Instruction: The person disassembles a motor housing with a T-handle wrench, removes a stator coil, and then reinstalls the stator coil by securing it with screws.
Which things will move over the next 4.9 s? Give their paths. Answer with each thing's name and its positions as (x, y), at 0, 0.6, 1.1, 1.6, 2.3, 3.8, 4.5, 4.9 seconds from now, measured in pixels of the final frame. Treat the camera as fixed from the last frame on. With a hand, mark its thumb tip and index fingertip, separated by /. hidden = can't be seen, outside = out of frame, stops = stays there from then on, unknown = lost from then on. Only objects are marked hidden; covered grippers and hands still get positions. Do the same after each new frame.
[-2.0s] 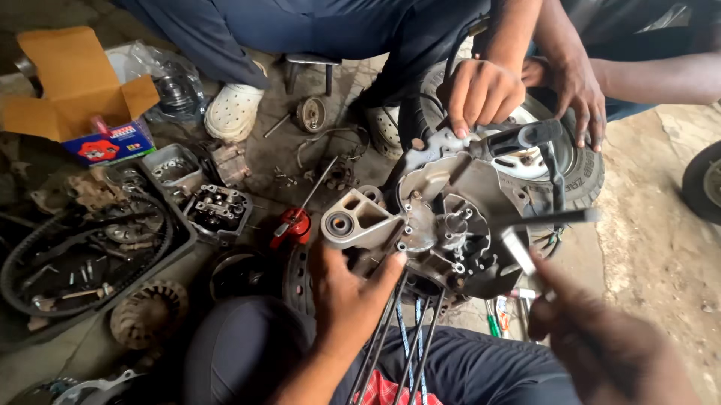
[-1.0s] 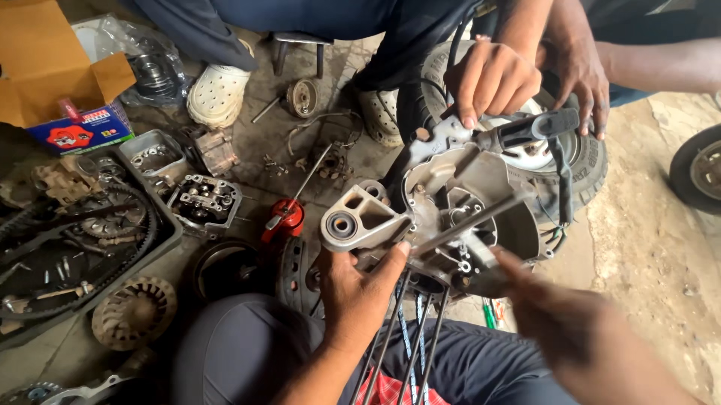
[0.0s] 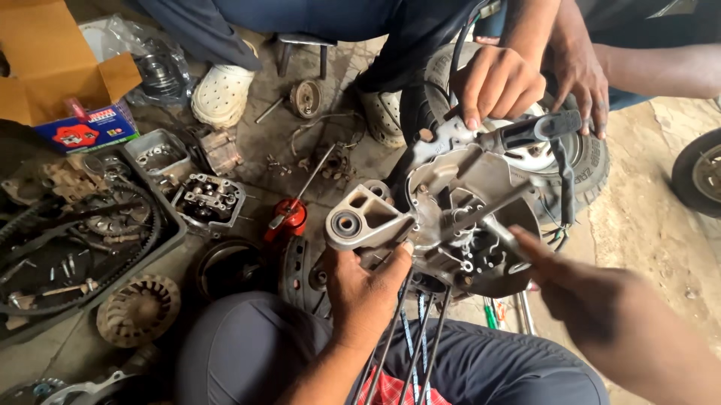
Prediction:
steel T-handle wrench: (507, 239) (534, 211) (496, 205) (490, 186) (475, 191) (599, 335) stops
left hand: (406, 247)/(370, 213) (403, 246)/(366, 217) (406, 245)/(371, 216) (407, 247)/(370, 219) (404, 244)/(370, 213) (491, 232)/(506, 212) (482, 227)/(494, 203) (481, 284)/(484, 221)
right hand: (540, 301)/(526, 246) (560, 276)/(548, 218) (520, 255)/(503, 207) (507, 232)/(497, 188) (505, 248)/(484, 190) (633, 323)/(606, 310) (636, 322)/(601, 307) (632, 322)/(600, 306)

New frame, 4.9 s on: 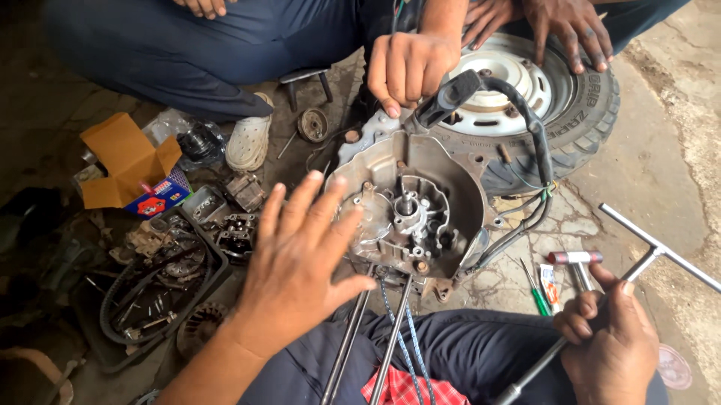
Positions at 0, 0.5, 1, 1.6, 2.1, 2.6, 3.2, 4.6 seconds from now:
steel T-handle wrench: (599, 311) (595, 310) (595, 313) (586, 311) (526, 244) (488, 262) (487, 271) (487, 271)
left hand: (367, 280)/(353, 223) (350, 249)/(356, 241) (345, 243)/(360, 239) (246, 247)/(227, 228) (274, 248)/(252, 231) (277, 246)/(252, 227) (289, 255)/(276, 239) (169, 279)/(223, 251)
right hand: (632, 286)/(596, 273) (629, 283)/(594, 271) (627, 283)/(593, 273) (624, 280)/(592, 268) (539, 222)/(527, 228) (509, 244)/(509, 250) (507, 253)/(513, 256) (458, 314)/(476, 309)

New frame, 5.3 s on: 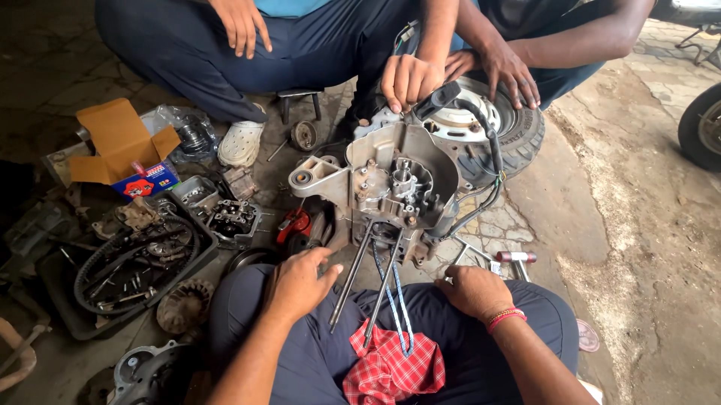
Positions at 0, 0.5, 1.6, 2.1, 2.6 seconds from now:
left hand: (339, 267)/(328, 252) (338, 266)/(328, 252) (339, 267)/(327, 252) (338, 266)/(328, 251) (367, 204)/(362, 191)

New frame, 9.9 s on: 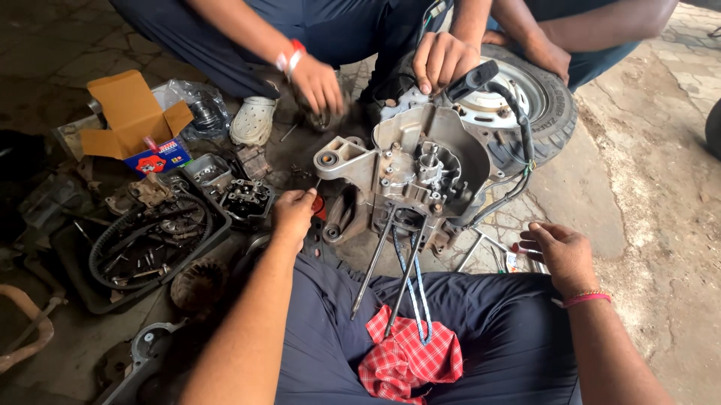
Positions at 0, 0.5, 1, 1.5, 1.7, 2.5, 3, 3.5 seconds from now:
dusty stator coil with wire: hidden (302, 32) (256, 61) (264, 158) (317, 215) (344, 275) (336, 277) (333, 276)
small dark screws: hidden hidden hidden hidden hidden (378, 344) (392, 361) (399, 361)
left hand: (314, 191)/(312, 194) (259, 138)/(268, 137) (232, 27)/(244, 27) (240, 173)/(249, 118) (302, 255)/(305, 195) (332, 310)/(330, 261) (320, 311)/(325, 264) (317, 312)/(320, 259)
right hand: (534, 226)/(529, 228) (541, 225)/(534, 226) (541, 227)/(534, 228) (562, 237)/(554, 233) (465, 304)/(460, 289) (393, 342)/(379, 337) (396, 334)/(381, 333) (404, 337)/(389, 334)

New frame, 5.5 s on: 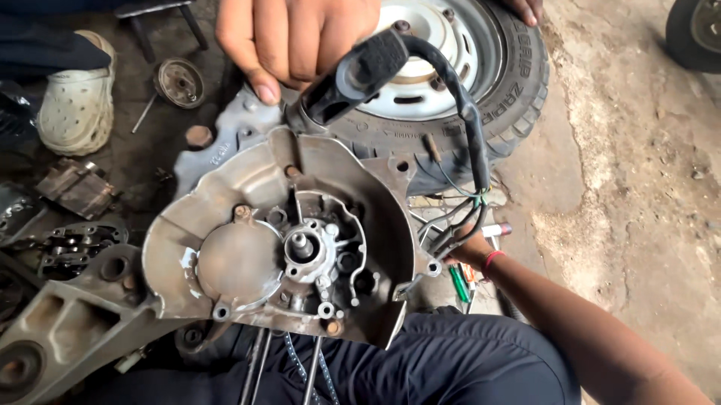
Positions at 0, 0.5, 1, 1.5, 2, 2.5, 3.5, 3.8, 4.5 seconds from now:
dusty stator coil with wire: hidden hidden outside outside outside outside (281, 387) (276, 397) (304, 343)
right hand: (447, 247)/(445, 249) (503, 224)/(492, 221) (537, 359)/(519, 338) outside outside outside outside/(283, 404) outside/(283, 397) (360, 404)/(363, 233)

